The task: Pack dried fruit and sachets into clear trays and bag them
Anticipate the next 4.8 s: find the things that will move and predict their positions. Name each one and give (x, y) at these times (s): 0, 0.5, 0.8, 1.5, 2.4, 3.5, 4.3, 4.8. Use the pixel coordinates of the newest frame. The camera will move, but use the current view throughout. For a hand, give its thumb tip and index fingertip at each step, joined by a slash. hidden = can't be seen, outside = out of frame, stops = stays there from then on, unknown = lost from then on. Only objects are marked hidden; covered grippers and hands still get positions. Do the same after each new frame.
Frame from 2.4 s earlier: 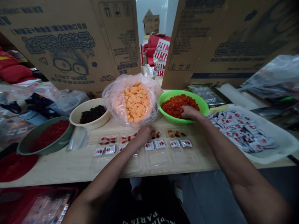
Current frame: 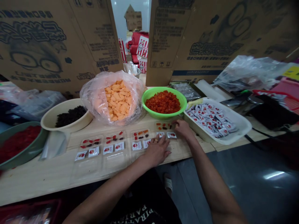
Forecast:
left hand: (170, 152)/(169, 141) (170, 152)/(169, 141) (170, 152)/(169, 141) (152, 138)/(154, 134) (122, 170)/(127, 171) (97, 174)/(104, 170) (81, 177)/(88, 173) outside
right hand: (177, 125)/(172, 123) (171, 127)/(170, 125) (169, 129)/(169, 128) (172, 124)/(167, 122) (170, 128)/(170, 128) (169, 124)/(172, 124) unknown

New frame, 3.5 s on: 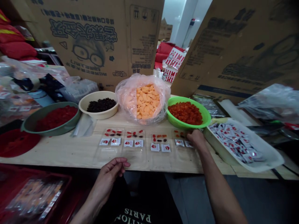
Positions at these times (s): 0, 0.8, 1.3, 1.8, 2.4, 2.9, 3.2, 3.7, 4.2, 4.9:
orange dried mango piece: hidden hidden hidden hidden hidden hidden hidden hidden (114, 123) (97, 150)
left hand: (125, 161)/(127, 160) (113, 159)/(115, 158) (17, 150)/(18, 146) (86, 146)/(87, 143) (110, 151)/(109, 139) (104, 150)/(102, 139) (102, 150)/(103, 140) (98, 149)/(101, 142) (121, 121)/(124, 122) (101, 150)/(102, 147)

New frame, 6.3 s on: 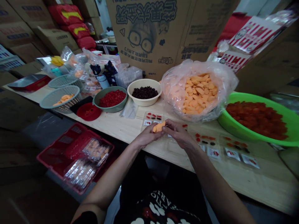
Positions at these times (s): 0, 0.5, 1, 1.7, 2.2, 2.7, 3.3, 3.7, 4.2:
orange dried mango piece: (159, 127) (166, 125) (173, 130) (173, 131) (103, 107) hidden hidden hidden hidden
orange dried mango piece: hidden hidden hidden hidden hidden hidden hidden (215, 88) (196, 145)
left hand: (167, 132)/(164, 129) (171, 132)/(165, 127) (173, 132)/(171, 128) (171, 134)/(172, 129) (105, 105)/(102, 108) (125, 93)/(124, 94) (188, 90)/(191, 89) (195, 83)/(194, 86) (161, 124)/(162, 117)
right hand: (161, 127)/(162, 127) (169, 126)/(165, 123) (175, 125)/(173, 126) (170, 130)/(171, 129) unknown

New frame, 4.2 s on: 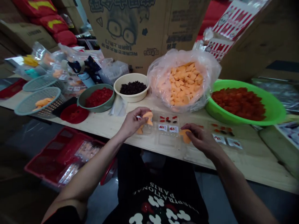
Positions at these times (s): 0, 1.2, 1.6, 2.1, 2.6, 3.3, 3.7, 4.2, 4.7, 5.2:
orange dried mango piece: (149, 118) (145, 128) (148, 130) (147, 132) (140, 125) stops
orange dried mango piece: (185, 135) (168, 141) (164, 141) (163, 135) stops
orange dried mango piece: hidden hidden hidden hidden hidden (169, 123) (173, 141) (170, 135) stops
orange dried mango piece: hidden hidden hidden hidden hidden hidden hidden (195, 106) (212, 138) (200, 152)
left hand: (149, 118)/(149, 111) (147, 129)/(144, 127) (144, 130)/(147, 125) (144, 129)/(145, 129) (165, 143)/(166, 143) (170, 123)/(169, 122) (170, 146)/(175, 145) (172, 125)/(178, 121) (181, 102)/(182, 99) (185, 91)/(183, 88)
right hand: (185, 132)/(182, 131) (181, 140)/(174, 137) (173, 148)/(167, 140) (176, 135)/(169, 132) (185, 98)/(186, 93) (174, 116)/(173, 115) (185, 102)/(183, 95) (199, 103)/(193, 101) (218, 137)/(213, 130) (209, 146)/(202, 137)

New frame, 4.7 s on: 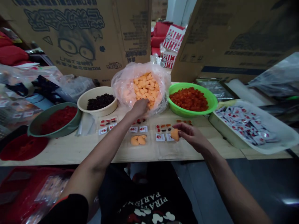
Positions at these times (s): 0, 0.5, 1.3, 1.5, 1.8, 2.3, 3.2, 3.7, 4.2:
orange dried mango piece: (175, 134) (171, 148) stops
orange dried mango piece: hidden (142, 102) (167, 152) (164, 148) stops
orange dried mango piece: hidden hidden hidden hidden hidden (183, 118) (198, 143) (200, 144) (200, 144)
orange dried mango piece: hidden hidden hidden hidden hidden (142, 103) (182, 141) (195, 147) hidden
left hand: (147, 108)/(148, 104) (144, 98)/(143, 96) (165, 150)/(165, 153) (158, 132)/(161, 132) (139, 107)/(140, 106) (146, 104)/(147, 104) (194, 153)/(194, 150) (197, 137)/(201, 138) (134, 95)/(145, 88)
right hand: (176, 132)/(173, 127) (174, 142)/(168, 135) (170, 110)/(164, 108) (156, 104)/(150, 100) (150, 111)/(146, 106) (185, 117)/(182, 115) (205, 150)/(198, 143) (208, 138)/(206, 125) (147, 106)/(139, 89)

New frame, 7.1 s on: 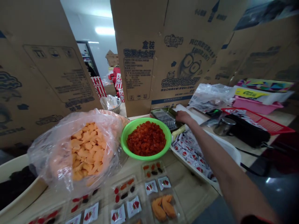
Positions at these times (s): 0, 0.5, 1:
clear plastic packaging bag: (171, 114) (171, 107) (73, 193)
right hand: (178, 120)/(177, 117) (175, 112)/(176, 111) outside/(90, 200)

